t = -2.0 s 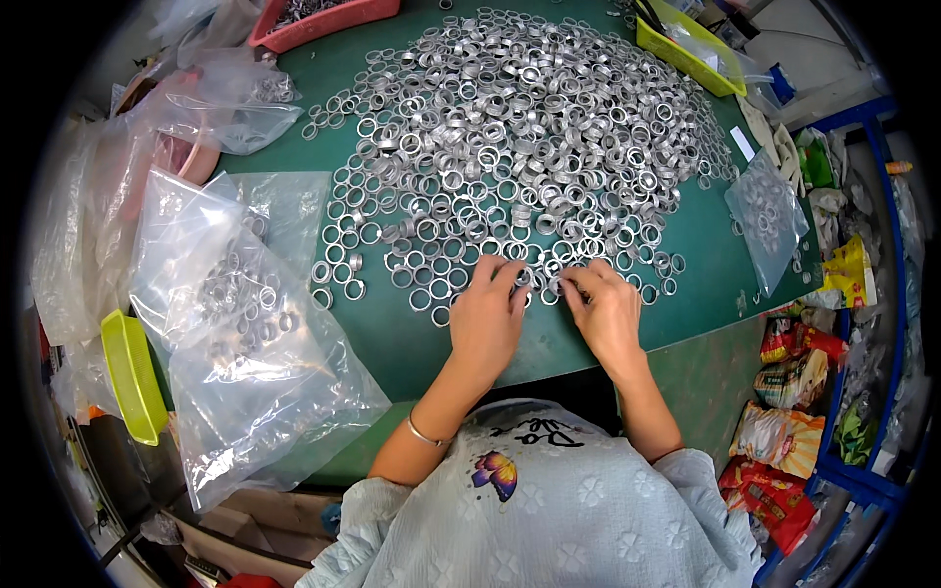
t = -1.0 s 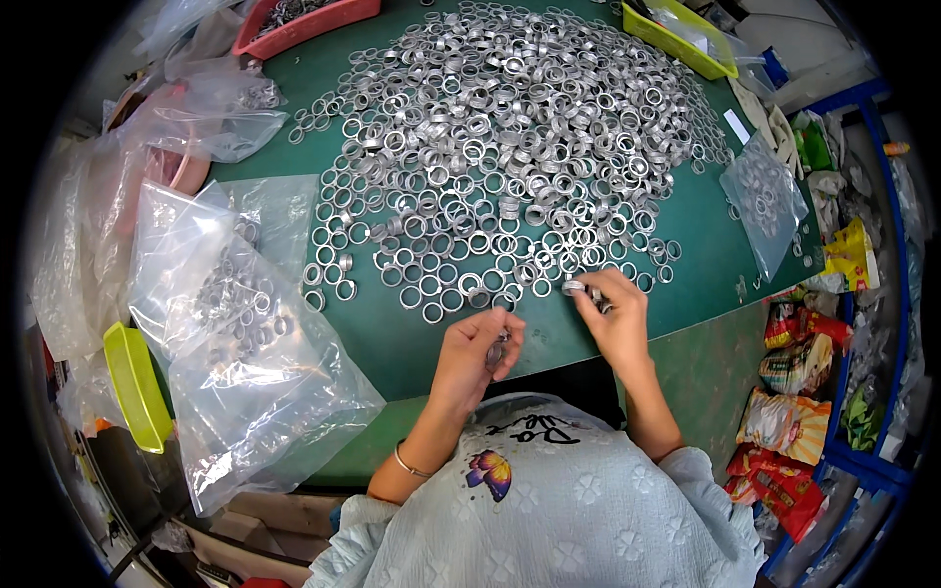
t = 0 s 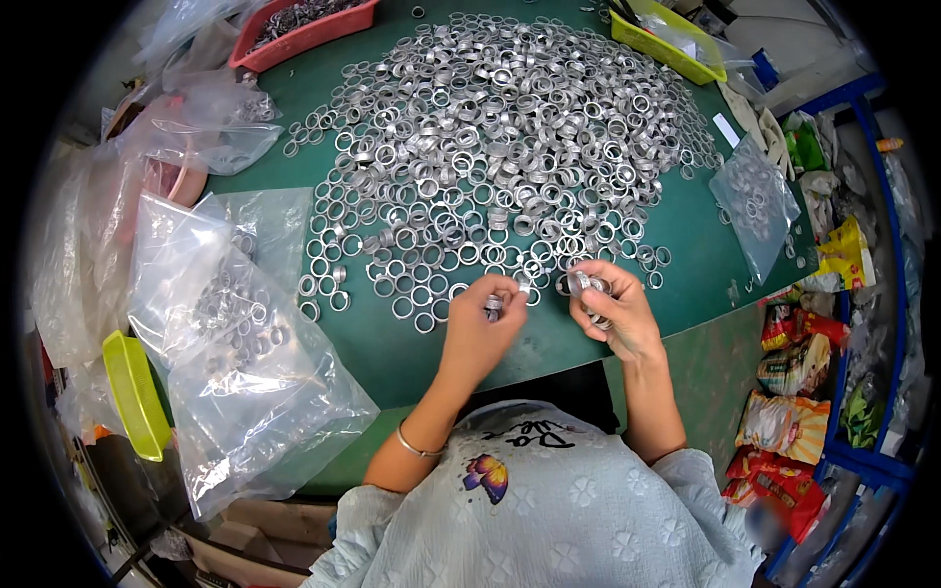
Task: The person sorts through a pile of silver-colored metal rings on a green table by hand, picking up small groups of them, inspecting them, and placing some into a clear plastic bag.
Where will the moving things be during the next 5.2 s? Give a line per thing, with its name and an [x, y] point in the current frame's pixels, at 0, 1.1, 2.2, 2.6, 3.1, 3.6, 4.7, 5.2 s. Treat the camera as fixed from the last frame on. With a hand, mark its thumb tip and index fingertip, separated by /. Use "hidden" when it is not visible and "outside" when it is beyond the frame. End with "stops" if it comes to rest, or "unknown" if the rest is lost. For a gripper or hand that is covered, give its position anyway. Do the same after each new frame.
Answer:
large clear plastic bag of rings: [243, 348] [243, 348] [233, 348] [232, 322] [244, 341] stops
handful of silver rings: [496, 306] [523, 344] [324, 472] [208, 335] hidden hidden hidden hidden
handful of silver rings: hidden hidden hidden hidden hidden hidden [488, 300] [504, 322]
left hand: [519, 298]/[514, 297] [502, 318]/[522, 312] [290, 455]/[288, 437] [178, 349]/[186, 325] [421, 432]/[413, 414] [453, 250]/[444, 219] [479, 298]/[495, 268] [496, 274]/[523, 276]
right hand: [577, 293]/[570, 276] [497, 360]/[486, 345] [358, 408]/[329, 388] [357, 374]/[343, 359] [505, 223]/[506, 211] [567, 220]/[559, 201] [543, 208]/[549, 192] [519, 291]/[510, 280]

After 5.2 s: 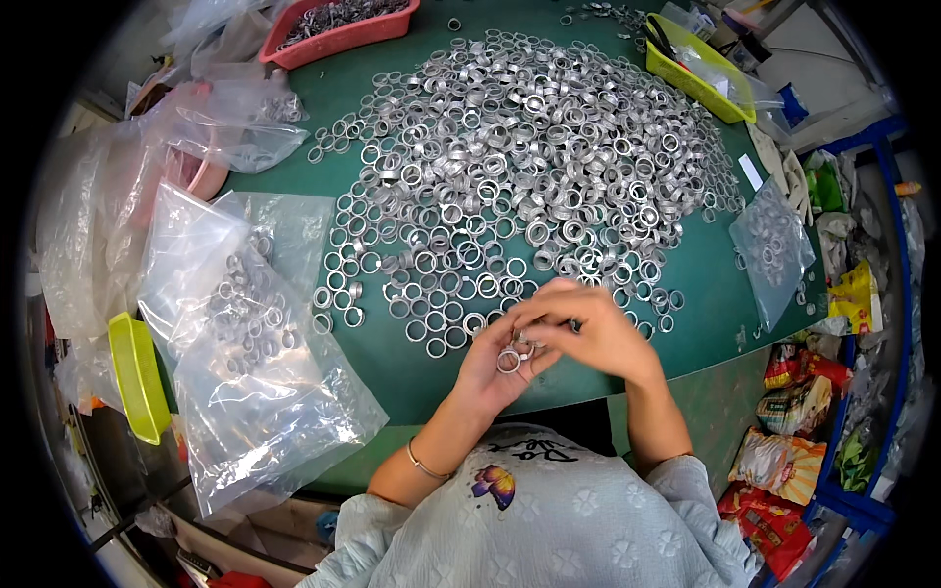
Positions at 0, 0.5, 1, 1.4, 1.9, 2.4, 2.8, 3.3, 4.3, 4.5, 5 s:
handful of silver rings: [515, 354] [516, 342] [519, 307] [521, 290] [529, 302] [529, 299] [517, 296] [518, 298] [518, 300] [520, 300] [538, 309]
left hand: [512, 306]/[538, 310] [514, 292]/[536, 281] [513, 267]/[538, 255] [515, 257]/[539, 249] [527, 275]/[539, 259] [525, 277]/[535, 262] [503, 267]/[527, 256] [510, 271]/[527, 257] [509, 275]/[525, 258] [510, 274]/[526, 257] [536, 277]/[551, 266]
right hand: [533, 328]/[525, 317] [553, 266]/[556, 248] [557, 232]/[555, 227] [558, 188]/[563, 179] [580, 184]/[587, 180] [572, 157]/[587, 160] [621, 162]/[608, 154] [593, 158]/[602, 157] [607, 191]/[614, 184] [596, 177]/[606, 170] [585, 263]/[581, 262]

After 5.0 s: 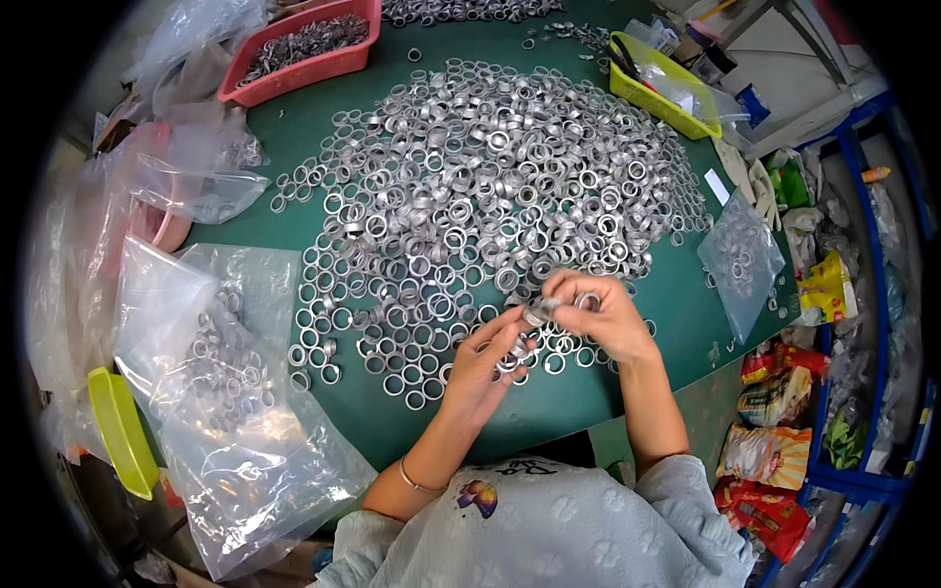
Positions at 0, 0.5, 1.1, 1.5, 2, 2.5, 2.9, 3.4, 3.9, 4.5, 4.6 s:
handful of silver rings: [512, 354] [517, 355] [501, 355] [509, 344] [505, 345] [500, 349] [500, 349] [440, 464] [232, 451] hidden hidden
left hand: [507, 324]/[521, 309] [501, 321]/[532, 319] [485, 324]/[514, 317] [484, 322]/[512, 297] [476, 323]/[511, 293] [473, 327]/[509, 299] [474, 325]/[510, 301] [420, 439]/[440, 421] [212, 455]/[212, 434] [406, 484]/[392, 485] [435, 460]/[424, 455]
right hand: [556, 309]/[552, 308] [557, 321]/[568, 310] [493, 367]/[505, 319] [546, 339]/[550, 310] [545, 337]/[551, 330] [579, 323]/[568, 319] [538, 351]/[542, 339] [545, 377]/[539, 372] [502, 423]/[498, 415] [612, 272]/[616, 259] [607, 270]/[612, 260]

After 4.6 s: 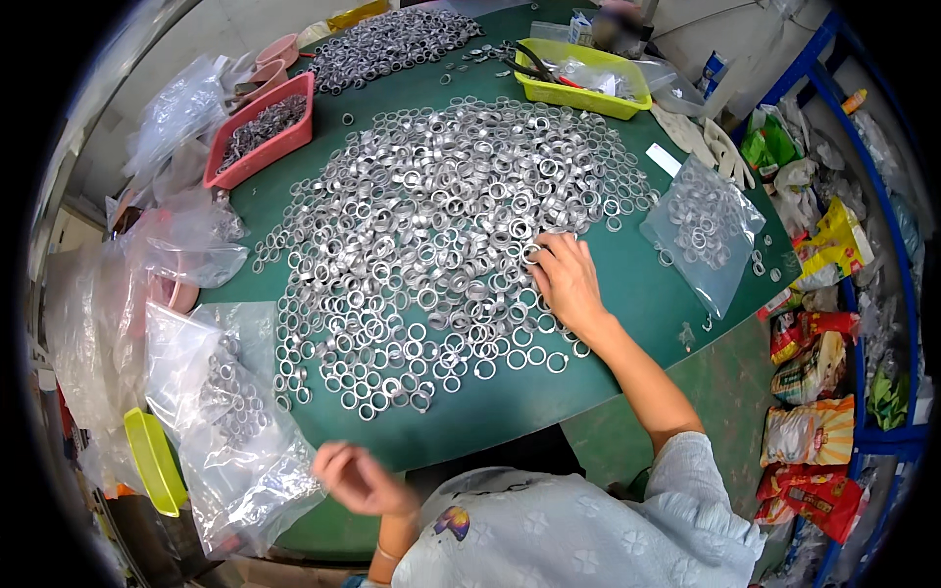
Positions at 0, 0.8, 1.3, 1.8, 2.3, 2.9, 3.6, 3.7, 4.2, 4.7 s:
handful of silver rings: hidden hidden [463, 308] [478, 332] [564, 358] [558, 375] [558, 386] [557, 395] [535, 406] hidden
left hand: [363, 454]/[349, 447] [517, 279]/[528, 256] [464, 325]/[474, 312] [487, 348]/[495, 333] [579, 377]/[567, 325] [558, 375]/[571, 355] [562, 368]/[570, 347] [560, 363]/[576, 353] [542, 372]/[558, 374] [515, 310]/[510, 300]
right hand: [535, 272]/[535, 261] [555, 273]/[555, 259] [594, 299]/[591, 289] [641, 276]/[632, 261] [585, 357]/[572, 329] [648, 320]/[630, 291] [609, 341]/[600, 344] [579, 382]/[575, 376] [571, 328]/[571, 299] [550, 294]/[540, 279]

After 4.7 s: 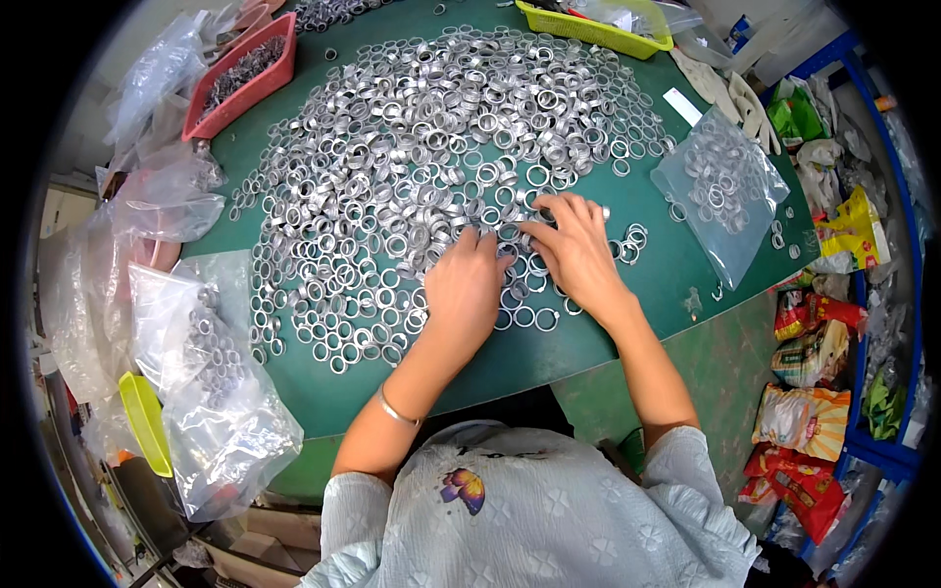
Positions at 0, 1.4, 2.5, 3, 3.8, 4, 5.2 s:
handful of silver rings: hidden [477, 286] hidden [415, 296] [428, 346] [407, 300] [417, 330]
left hand: [500, 258]/[496, 246] [476, 239]/[503, 253] [461, 271]/[453, 251] [425, 283]/[430, 278] [430, 314]/[439, 313] [427, 287]/[417, 272] [422, 320]/[430, 285]
right hand: [542, 242]/[531, 224] [585, 239]/[589, 235] [540, 246]/[541, 227] [485, 260]/[478, 241] [487, 258]/[487, 252] [519, 218]/[500, 225] [495, 284]/[488, 265]

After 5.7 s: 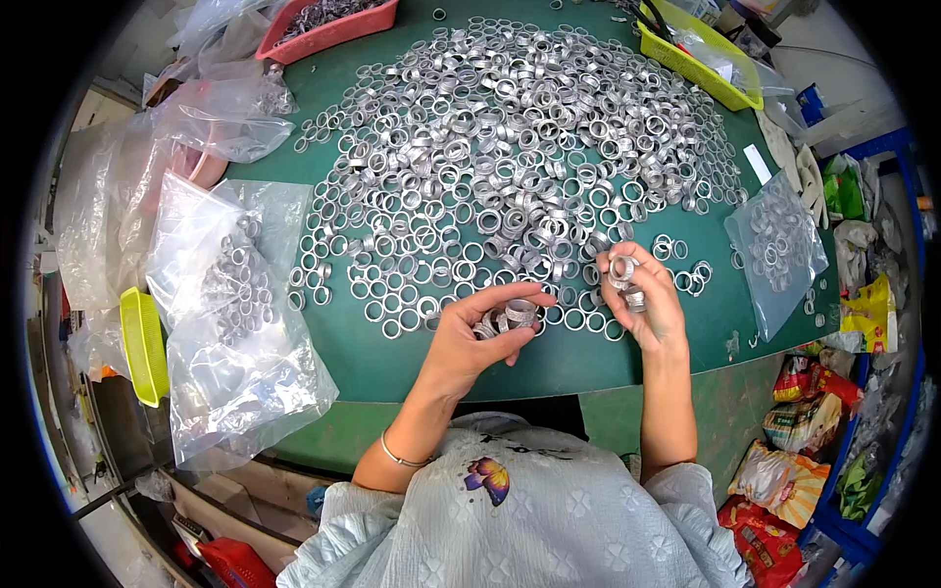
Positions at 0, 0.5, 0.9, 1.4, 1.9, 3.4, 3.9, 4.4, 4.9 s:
handful of silver rings: [507, 318] [471, 308] [468, 303] [464, 298] [460, 291] [485, 302] [503, 354] [437, 318] [446, 342]
small bunch of silver rings: [626, 282] [615, 272] [614, 261] [613, 247] [611, 232] [579, 253] hidden hidden hidden
left hand: [530, 332]/[536, 289] [504, 301]/[503, 289] [500, 274]/[501, 253] [482, 254]/[486, 238] [445, 282]/[466, 259] [455, 267]/[492, 250] [474, 320]/[512, 291] [412, 301]/[444, 283] [421, 313]/[435, 294]
right hand: [623, 265]/[609, 253] [580, 272]/[581, 258] [550, 261]/[547, 240] [524, 264]/[520, 254] [611, 207]/[591, 189] [585, 223]/[567, 223] [483, 353]/[484, 325] [428, 344]/[420, 311] [546, 300]/[543, 280]

